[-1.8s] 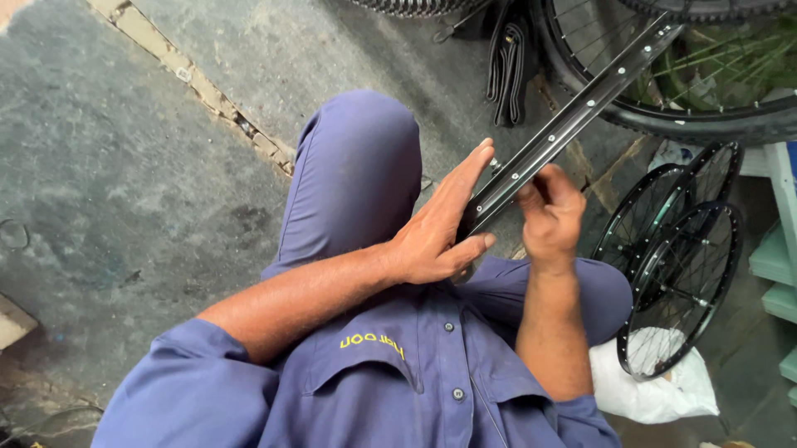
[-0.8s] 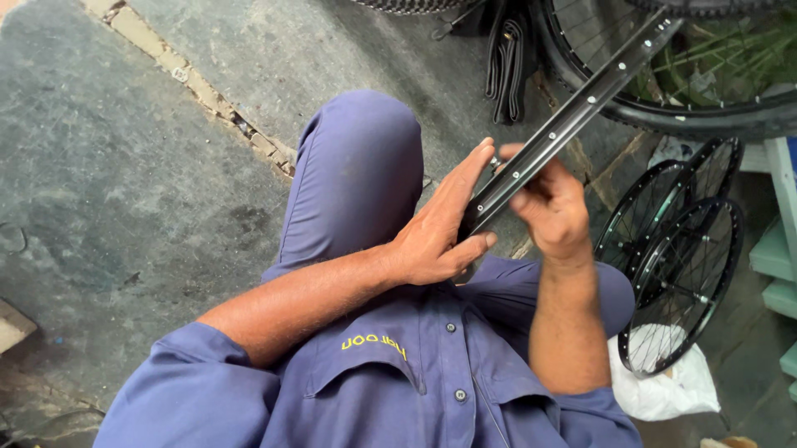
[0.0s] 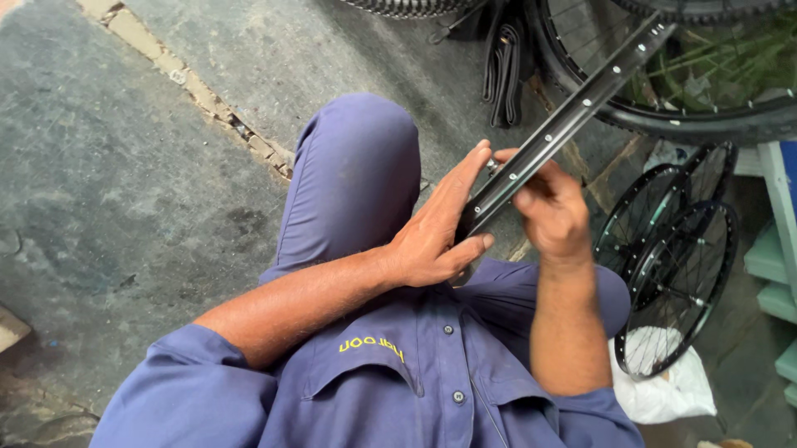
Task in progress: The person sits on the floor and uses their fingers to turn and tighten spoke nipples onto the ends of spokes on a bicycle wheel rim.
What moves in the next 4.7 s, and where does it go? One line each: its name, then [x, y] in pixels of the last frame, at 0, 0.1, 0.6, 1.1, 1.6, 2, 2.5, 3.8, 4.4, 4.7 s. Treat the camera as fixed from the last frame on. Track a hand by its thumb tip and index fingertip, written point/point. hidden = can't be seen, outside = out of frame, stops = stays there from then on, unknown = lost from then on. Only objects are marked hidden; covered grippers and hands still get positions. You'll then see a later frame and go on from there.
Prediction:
black spoked bicycle wheel rim: [559, 129] [559, 131] [556, 130] [560, 132] [562, 131] [560, 128] [559, 128] [561, 149] [579, 165] [572, 153]
left hand: [482, 240]/[478, 145] [484, 245]/[482, 151] [483, 243]/[480, 150] [486, 245]/[483, 152] [485, 244]/[483, 150] [484, 239]/[480, 145] [484, 243]/[481, 149] [544, 190]/[567, 82] [487, 260]/[519, 175] [494, 259]/[509, 167]
right hand: [519, 192]/[513, 160] [502, 202]/[507, 158] [506, 175]/[522, 170] [495, 187]/[506, 163] [503, 181]/[523, 176] [506, 190]/[506, 154] [489, 162]/[525, 178] [528, 188]/[519, 185] [527, 211]/[535, 194] [514, 190]/[537, 184]

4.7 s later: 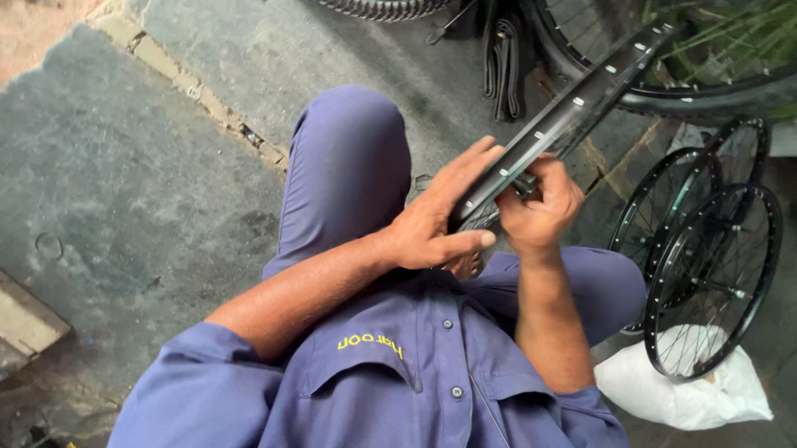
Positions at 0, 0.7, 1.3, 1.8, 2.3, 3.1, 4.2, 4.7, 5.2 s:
black spoked bicycle wheel rim: [552, 127] [550, 119] [542, 122] [544, 125] [542, 123] [544, 125] [549, 120] [545, 112] [549, 111]
left hand: [483, 239]/[488, 146] [463, 232]/[463, 127] [455, 236]/[458, 135] [456, 236]/[464, 138] [454, 235]/[463, 137] [462, 227]/[470, 124] [473, 235]/[495, 136] [468, 228]/[488, 134] [487, 235]/[489, 139]
right hand: [501, 171]/[523, 162] [487, 164]/[518, 161] [495, 196]/[491, 154] [507, 181]/[515, 152] [494, 175]/[493, 155] [492, 182]/[506, 149] [513, 186]/[522, 170] [483, 166]/[508, 170] [509, 184]/[496, 149]

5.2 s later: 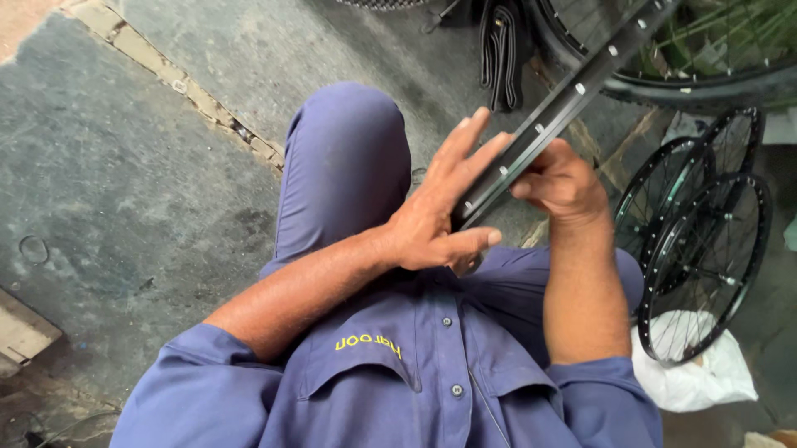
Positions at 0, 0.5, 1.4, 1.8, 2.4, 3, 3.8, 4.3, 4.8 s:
black spoked bicycle wheel rim: [558, 113] [551, 113] [537, 105] stops
left hand: [491, 242]/[495, 143] [502, 236]/[499, 137] [490, 228]/[481, 133] [495, 226]/[484, 132] [494, 229]/[486, 136] stops
right hand: [514, 189]/[500, 151] [492, 172]/[487, 140] [495, 172]/[500, 157] [491, 183]/[489, 145] [516, 161]/[505, 142] [497, 164]/[506, 154] [494, 195]/[493, 155] [497, 166]/[512, 158] [491, 169]/[503, 147]

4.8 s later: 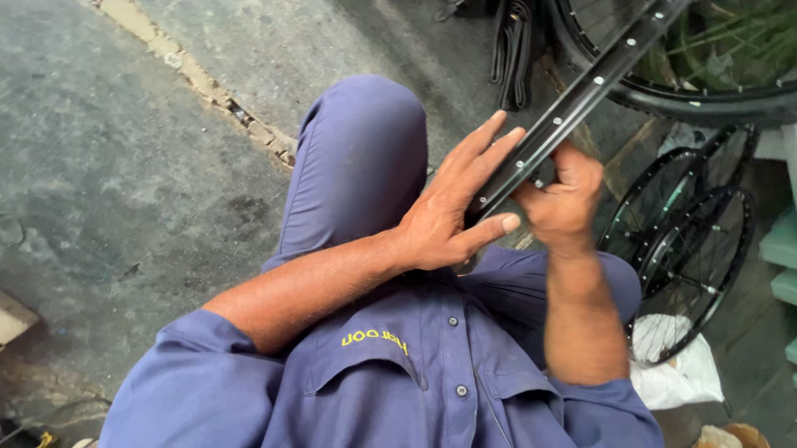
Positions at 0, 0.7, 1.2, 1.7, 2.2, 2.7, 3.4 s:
right hand: [510, 167]/[522, 146] [509, 188]/[520, 143] [513, 169]/[525, 154] [512, 174]/[522, 147] [521, 175]/[530, 162] [514, 169]/[530, 155] [534, 170]/[525, 145]

